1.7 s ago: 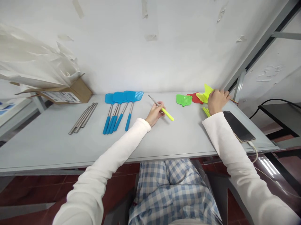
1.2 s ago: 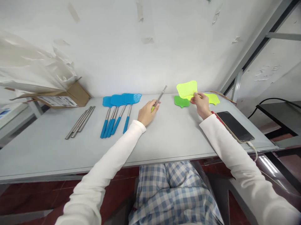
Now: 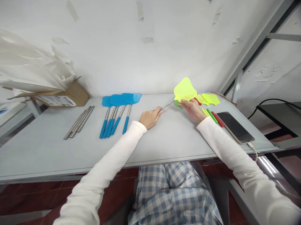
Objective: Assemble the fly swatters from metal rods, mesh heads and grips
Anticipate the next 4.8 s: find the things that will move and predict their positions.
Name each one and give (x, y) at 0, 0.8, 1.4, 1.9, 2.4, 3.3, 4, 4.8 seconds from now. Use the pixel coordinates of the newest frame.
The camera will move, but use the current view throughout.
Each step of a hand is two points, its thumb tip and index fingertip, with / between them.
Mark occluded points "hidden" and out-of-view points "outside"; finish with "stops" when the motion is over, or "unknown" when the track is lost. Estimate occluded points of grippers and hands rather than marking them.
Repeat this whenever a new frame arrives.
metal rod with yellow grip: (162, 109) (162, 110) (149, 110) (143, 114) (142, 112) (127, 115) (121, 120) (121, 120)
yellow mesh head: (185, 91) (183, 91) (147, 88) (127, 96) (142, 97) (135, 98) (132, 99) (132, 99)
yellow grip: (205, 112) (205, 112) (205, 112) (205, 112) (205, 112) (205, 112) (204, 117) (203, 120)
left hand: (161, 112)/(161, 111) (163, 112)/(161, 112) (153, 113)/(149, 105) (150, 119)/(150, 112) (145, 119)/(144, 112) (135, 118)/(131, 112) (88, 121)/(82, 121) (95, 119)/(87, 119)
right hand: (181, 100)/(183, 97) (179, 101)/(178, 102) (174, 108)/(174, 107) (175, 110)/(174, 108) (175, 110)/(173, 109) (174, 110)/(173, 110) (189, 101)/(186, 101) (193, 110)/(192, 108)

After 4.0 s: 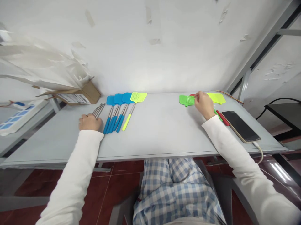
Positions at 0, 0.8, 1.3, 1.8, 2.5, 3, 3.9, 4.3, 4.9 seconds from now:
metal rod: hidden (97, 115) (96, 111) (121, 105) (160, 95) (158, 103) (161, 108) (160, 108) (158, 104)
yellow grip: (208, 116) (207, 118) (192, 109) (191, 110) (180, 108) (179, 109) (176, 113) (176, 113) (158, 117)
left hand: (100, 116)/(95, 116) (106, 115)/(99, 115) (109, 114)/(103, 115) unknown
right hand: (194, 100)/(191, 99) (197, 109)/(197, 107) (191, 110)/(190, 109) (189, 110)/(189, 109) (179, 110)/(177, 109) (177, 111)/(175, 109) (174, 114)/(172, 111) (172, 115)/(172, 108) (200, 101)/(206, 97)

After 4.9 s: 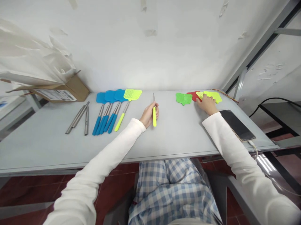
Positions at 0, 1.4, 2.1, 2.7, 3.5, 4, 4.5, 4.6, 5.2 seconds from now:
metal rod: (154, 103) (163, 107) (162, 106) (163, 106) (162, 106) (162, 103) (139, 100) (138, 101) (136, 104)
yellow grip: (154, 117) hidden hidden hidden hidden hidden (135, 120) (133, 122) hidden
yellow mesh head: (202, 96) (188, 84) (184, 90) (185, 89) (184, 89) (182, 85) (145, 77) (143, 80) (140, 89)
left hand: (157, 101)/(158, 106) (162, 110)/(160, 111) (161, 109)/(159, 111) (163, 109)/(160, 111) (162, 109)/(159, 111) (162, 104)/(162, 109) (142, 101)/(139, 101) (139, 102)/(137, 105) (136, 107)/(136, 105)
right hand: (197, 100)/(202, 96) (190, 90)/(192, 93) (180, 99)/(182, 91) (179, 100)/(181, 90) (177, 100)/(177, 92) (179, 97)/(174, 100) (184, 96)/(178, 100) (183, 98)/(178, 101) (182, 101)/(179, 103)

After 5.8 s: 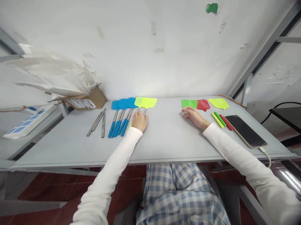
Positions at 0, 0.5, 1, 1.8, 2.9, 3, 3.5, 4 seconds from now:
metal rod: (103, 124) (103, 124) (107, 119) (111, 110) (161, 108) stops
yellow grip: (217, 120) (212, 117) (207, 117) (187, 116) (180, 110) (179, 110) stops
left hand: (145, 116)/(141, 114) (143, 125)/(144, 119) unknown
right hand: (184, 109)/(184, 111) (209, 116)/(211, 114) (204, 119)/(203, 113) (186, 118)/(188, 117) (181, 111)/(178, 112) (180, 111)/(177, 112) (184, 108)/(181, 105) (214, 105)/(221, 103)

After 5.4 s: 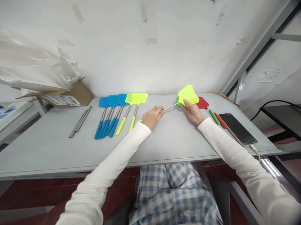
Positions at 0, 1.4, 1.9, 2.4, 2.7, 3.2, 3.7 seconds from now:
metal rod: (136, 111) (136, 111) (136, 111) (136, 111) (136, 111) (136, 110) (129, 110)
yellow mesh head: (140, 98) (140, 98) (140, 98) (140, 98) (140, 98) (137, 99) (133, 98)
metal rod: (166, 109) (165, 107) (150, 107) (150, 109) (150, 111) (146, 111) (135, 112)
yellow grip: (140, 121) hidden (156, 122) (151, 127) (149, 129) (143, 127) (133, 129)
yellow mesh head: (188, 96) (188, 93) (143, 87) (148, 94) (150, 97) (148, 97) (138, 98)
left hand: (164, 112)/(162, 111) (165, 109)/(165, 108) (154, 109)/(152, 104) unknown
right hand: (184, 100)/(184, 97) (182, 99)/(182, 99) (178, 105)/(179, 106) (178, 106)/(179, 106) (178, 107)/(178, 106) (177, 108)/(178, 107) (176, 108)/(177, 109)

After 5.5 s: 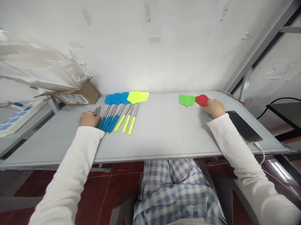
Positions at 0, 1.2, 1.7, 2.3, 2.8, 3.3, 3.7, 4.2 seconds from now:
metal rod: (97, 113) (161, 108) (161, 107) (161, 107) (153, 104) (146, 95) (168, 112) (167, 110)
green grip: (212, 116) (183, 109) (180, 108) (177, 109) (163, 118) (156, 116) (140, 120) (139, 121)
left hand: (100, 117)/(99, 116) (160, 109)/(160, 106) (161, 108)/(162, 106) (166, 108)/(168, 106) (156, 99)/(157, 105) (146, 94)/(153, 100) (166, 115)/(165, 113) (165, 113)/(163, 113)
right hand: (205, 108)/(206, 106) (184, 110)/(180, 109) (180, 109)/(177, 108) (181, 104)/(177, 103) (183, 109)/(185, 106) (182, 108)/(185, 106) (193, 95)/(193, 99) (185, 104)/(187, 99)

